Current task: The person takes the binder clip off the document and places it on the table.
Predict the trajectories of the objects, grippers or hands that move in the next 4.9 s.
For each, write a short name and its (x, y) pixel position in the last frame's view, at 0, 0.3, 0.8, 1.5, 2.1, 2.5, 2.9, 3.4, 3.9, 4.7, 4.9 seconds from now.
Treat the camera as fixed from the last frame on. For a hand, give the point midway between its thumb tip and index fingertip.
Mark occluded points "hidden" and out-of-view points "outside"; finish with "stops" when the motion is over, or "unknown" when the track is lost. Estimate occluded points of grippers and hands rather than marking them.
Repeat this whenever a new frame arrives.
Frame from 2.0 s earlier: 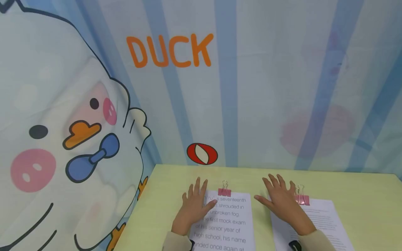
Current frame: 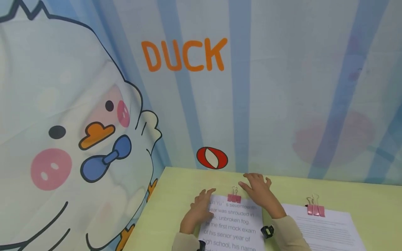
pink binder clip: (234, 198) (234, 198) (234, 198) (233, 196) (234, 196) (233, 196) (233, 190) (232, 191) (235, 195) (255, 197) (260, 199)
right hand: (238, 176) (234, 181) (232, 186) (230, 183) (229, 184) (229, 184) (229, 180) (229, 180) (230, 181) (249, 181) (253, 183)

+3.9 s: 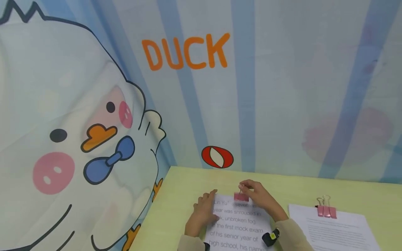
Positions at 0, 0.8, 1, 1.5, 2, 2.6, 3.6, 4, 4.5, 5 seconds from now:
pink binder clip: (241, 196) (262, 198) (267, 200) (276, 207) (280, 212) (279, 217) stops
right hand: (236, 181) (255, 181) (260, 183) (267, 189) (271, 194) (270, 200) (269, 201) (269, 200) (270, 198) (272, 195)

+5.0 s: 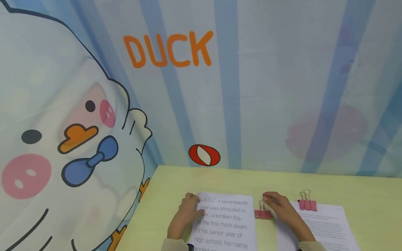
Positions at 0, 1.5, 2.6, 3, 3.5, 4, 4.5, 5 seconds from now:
left hand: (202, 199) (231, 187) (273, 202) (279, 210) (281, 218) (280, 223) stops
right hand: (258, 191) (284, 184) (303, 182) (304, 185) (302, 188) (299, 187) stops

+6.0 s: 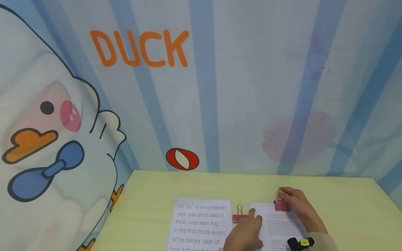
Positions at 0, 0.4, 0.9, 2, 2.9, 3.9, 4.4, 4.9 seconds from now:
pink binder clip: (282, 205) (282, 202) (282, 199) (288, 195) (305, 206) (332, 220) stops
right hand: (272, 184) (273, 182) (274, 179) (279, 176) (292, 184) (318, 195) (316, 199) (317, 199)

